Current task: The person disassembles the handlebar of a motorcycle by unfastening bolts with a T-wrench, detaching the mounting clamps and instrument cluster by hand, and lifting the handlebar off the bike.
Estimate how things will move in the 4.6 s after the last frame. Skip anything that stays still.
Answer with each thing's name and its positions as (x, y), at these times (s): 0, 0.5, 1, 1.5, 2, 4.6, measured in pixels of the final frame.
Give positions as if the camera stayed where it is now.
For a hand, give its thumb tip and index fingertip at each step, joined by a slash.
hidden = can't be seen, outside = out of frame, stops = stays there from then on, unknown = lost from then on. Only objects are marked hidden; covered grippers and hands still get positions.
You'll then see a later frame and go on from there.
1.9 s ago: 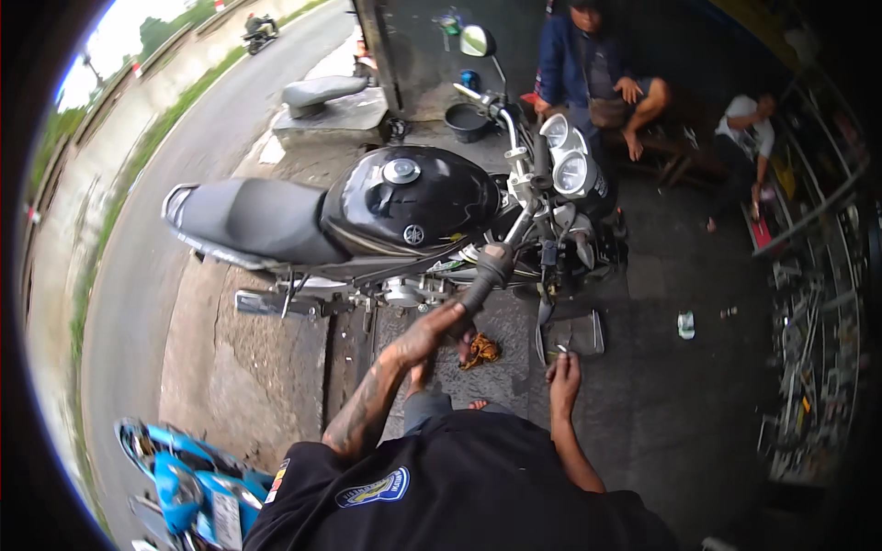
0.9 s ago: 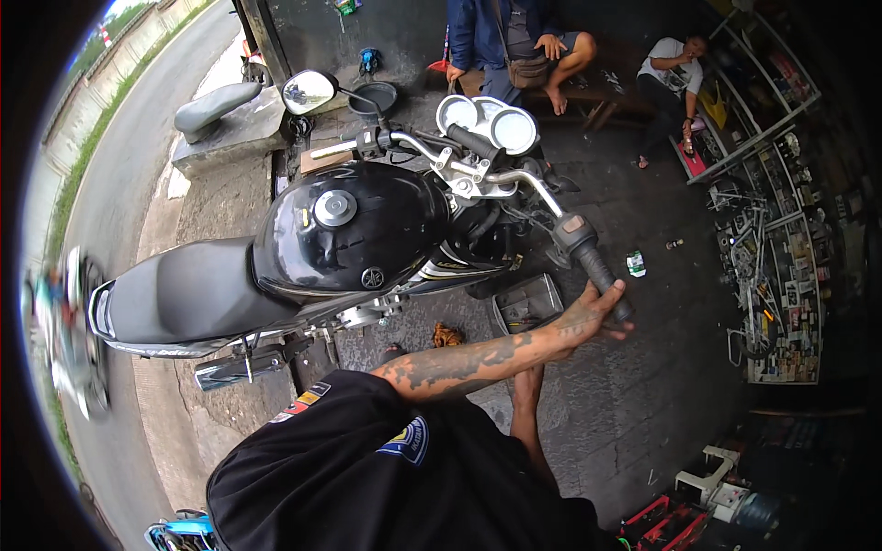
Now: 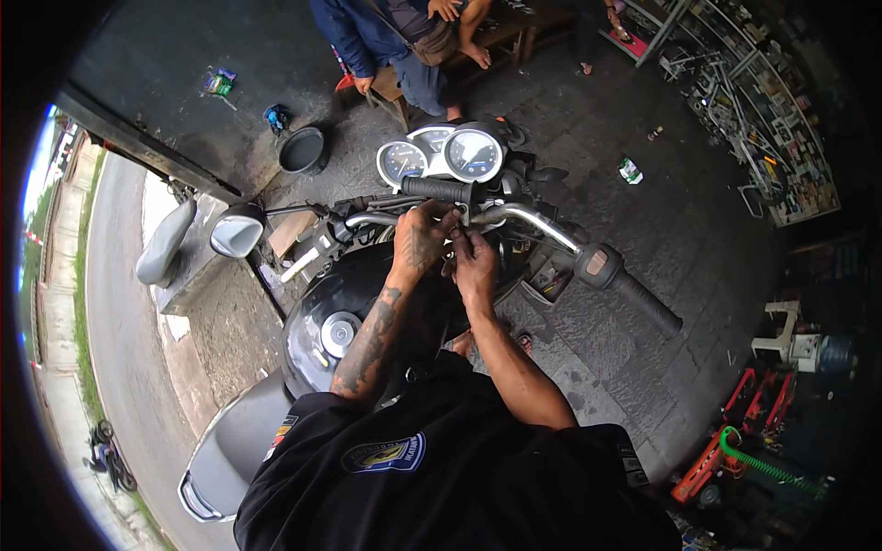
chrome motorcycle handlebar with gauges: (448, 218) (448, 218) (448, 218) (448, 218) (448, 218) (317, 257)
left hand: (457, 213)/(451, 211) (456, 210)/(453, 217) (455, 208)/(454, 218) (454, 208)/(450, 212) (443, 216)/(446, 206) (355, 386)/(374, 423)
right hand: (455, 229)/(449, 235) (452, 228)/(443, 238) (448, 225)/(437, 231) (441, 240)/(429, 254) (443, 247)/(436, 253) (568, 261)/(564, 260)

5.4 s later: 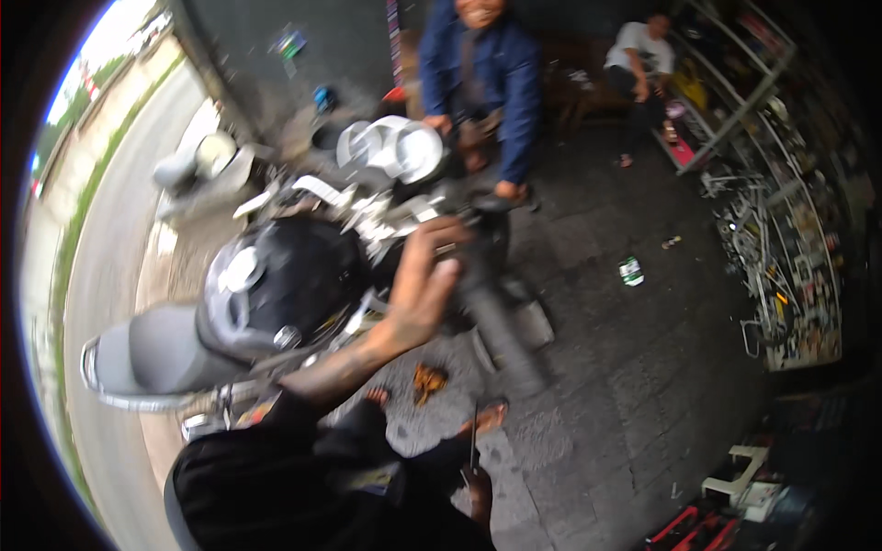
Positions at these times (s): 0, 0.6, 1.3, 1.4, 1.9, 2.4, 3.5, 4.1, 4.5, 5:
metal T-wrench: (474, 444) (354, 325) (345, 298) (344, 293) (341, 320) (426, 327) (416, 401) (443, 412) (407, 387) (386, 370)
chrome motorcycle handlebar with gauges: (393, 214) (360, 206) (360, 206) (360, 206) (363, 206) (361, 205) (382, 205) (366, 203) stops
left hand: (442, 263)/(451, 244) (344, 231)/(360, 227) (365, 224)/(377, 218) (366, 218)/(376, 207) (397, 214)/(392, 190) (385, 210)/(382, 201) (413, 189)/(416, 204) (375, 214)/(368, 217) (375, 221)/(370, 214) (380, 220)/(381, 214)
right hand: (464, 466)/(463, 464) (330, 388)/(334, 372) (315, 352)/(321, 338) (313, 349)/(319, 333) (307, 369)/(315, 356) (443, 406)/(445, 395) (412, 462)/(417, 448) (454, 467)/(455, 456) (412, 446)/(416, 432) (380, 433)/(386, 421)

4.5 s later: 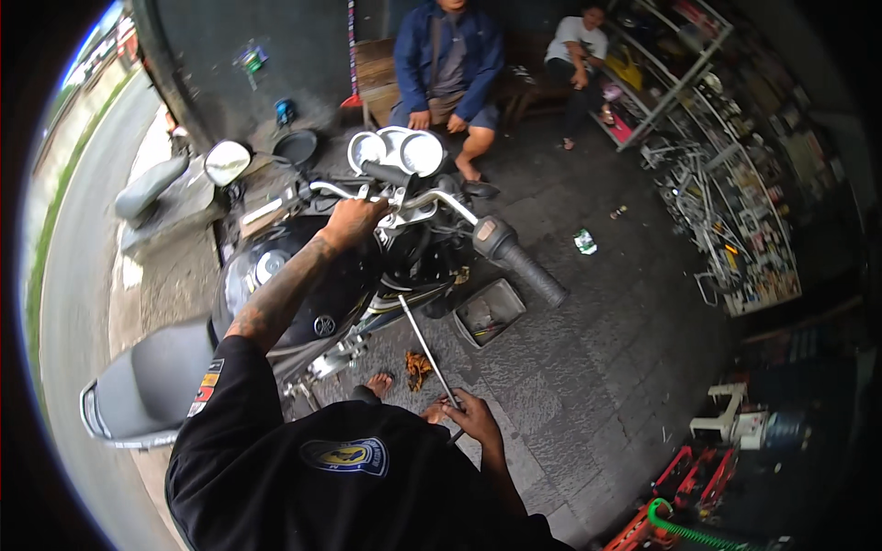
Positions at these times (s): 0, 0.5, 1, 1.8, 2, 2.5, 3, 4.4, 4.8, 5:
metal T-wrench: (430, 355) (408, 344) (390, 344) (360, 291) (340, 280) (339, 283) (356, 313) (373, 300) (364, 296) (364, 299)
chrome motorcycle handlebar with gauges: (386, 201) (387, 200) (390, 198) (387, 195) (389, 193) (392, 194) (391, 191) (376, 186) (383, 186) (384, 190)
left hand: (390, 214)/(383, 209) (394, 213)/(391, 208) (395, 209)/(392, 205) (392, 202)/(388, 199) (397, 200)/(389, 198) (387, 203)/(388, 195) (388, 191)/(387, 184) (373, 206)/(377, 202) (378, 206)/(382, 201) (384, 210)/(386, 206)
right hand: (444, 407)/(444, 395) (413, 402)/(415, 390) (389, 401)/(392, 389) (344, 348)/(348, 346) (320, 349)/(329, 332) (316, 345)/(327, 329) (342, 379)/(354, 363) (362, 366)/(377, 353) (350, 366)/(365, 351) (351, 368)/(364, 358)

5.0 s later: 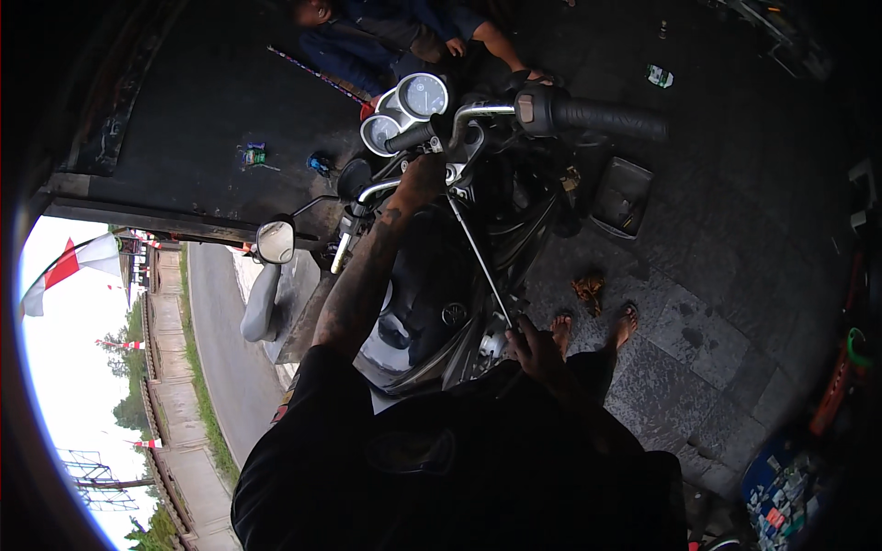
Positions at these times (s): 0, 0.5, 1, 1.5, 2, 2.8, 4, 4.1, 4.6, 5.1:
metal T-wrench: (481, 264) (500, 253) (549, 246) (581, 172) (642, 198) (635, 202) (672, 205) (649, 199) (603, 236) (573, 270)
left hand: (441, 173)/(441, 167) (454, 173)/(453, 163) (463, 174)/(459, 176) (450, 178)/(443, 171) (454, 186)/(447, 164) (461, 158)/(447, 163) (453, 181)/(462, 200) (451, 172)/(467, 191) (456, 163)/(458, 168) (404, 179)/(402, 176)
right hand: (507, 340)/(515, 321) (527, 314)/(524, 315) (602, 309)/(594, 293) (680, 200)/(672, 193) (694, 232)/(692, 229) (679, 238)/(677, 236) (688, 239)/(686, 238) (679, 237)/(678, 236) (644, 279)/(642, 276) (603, 323)/(603, 321)

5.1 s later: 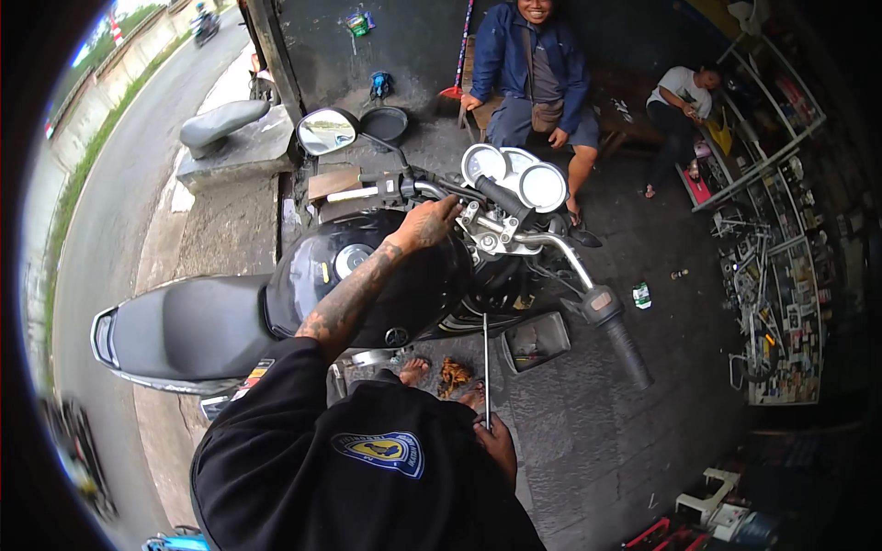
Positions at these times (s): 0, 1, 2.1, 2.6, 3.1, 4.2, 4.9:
metal T-wrench: (487, 375) (470, 358) (451, 316) (449, 303) (465, 314) (521, 362) (495, 373)
left hand: (460, 208)/(457, 202) (481, 212)/(470, 217) (474, 211)/(468, 216) (472, 215)/(466, 211) (467, 213)/(463, 221) (472, 208)/(474, 223) (455, 225)/(449, 225)
right hand: (475, 424)/(476, 423) (454, 408)/(455, 406) (444, 375)/(442, 377) (438, 367)/(438, 361) (477, 381)/(474, 360) (595, 393)/(576, 404) (560, 420)/(535, 430)

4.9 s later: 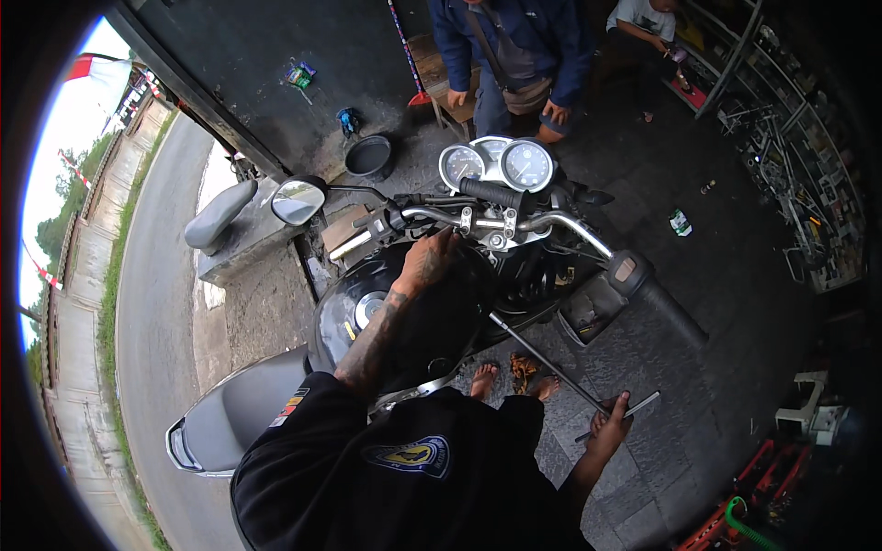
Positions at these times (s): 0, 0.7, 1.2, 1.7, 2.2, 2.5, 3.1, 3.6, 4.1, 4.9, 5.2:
metal T-wrench: (551, 365) (539, 332) (497, 340) (493, 336) (519, 325) (566, 281) (626, 320) (586, 359) (566, 360) (567, 430) (564, 416)
left hand: (457, 236)/(453, 237) (466, 232)/(462, 243) (466, 228)/(466, 241) (467, 235)/(465, 243) (471, 233)/(469, 248) (475, 235)/(472, 248) (470, 244)/(468, 230) (464, 212)/(449, 225) (463, 227)/(455, 224) (430, 339)/(437, 339) (430, 342)/(434, 336)
right hand: (629, 391)/(608, 409) (587, 388)/(563, 386) (532, 404)/(522, 390) (524, 392)/(515, 386) (563, 372)/(553, 370) (643, 291)/(636, 304) (694, 333)/(682, 348) (649, 382)/(636, 397) (632, 369)/(621, 386) (626, 411)/(624, 429) (618, 399)/(617, 414)

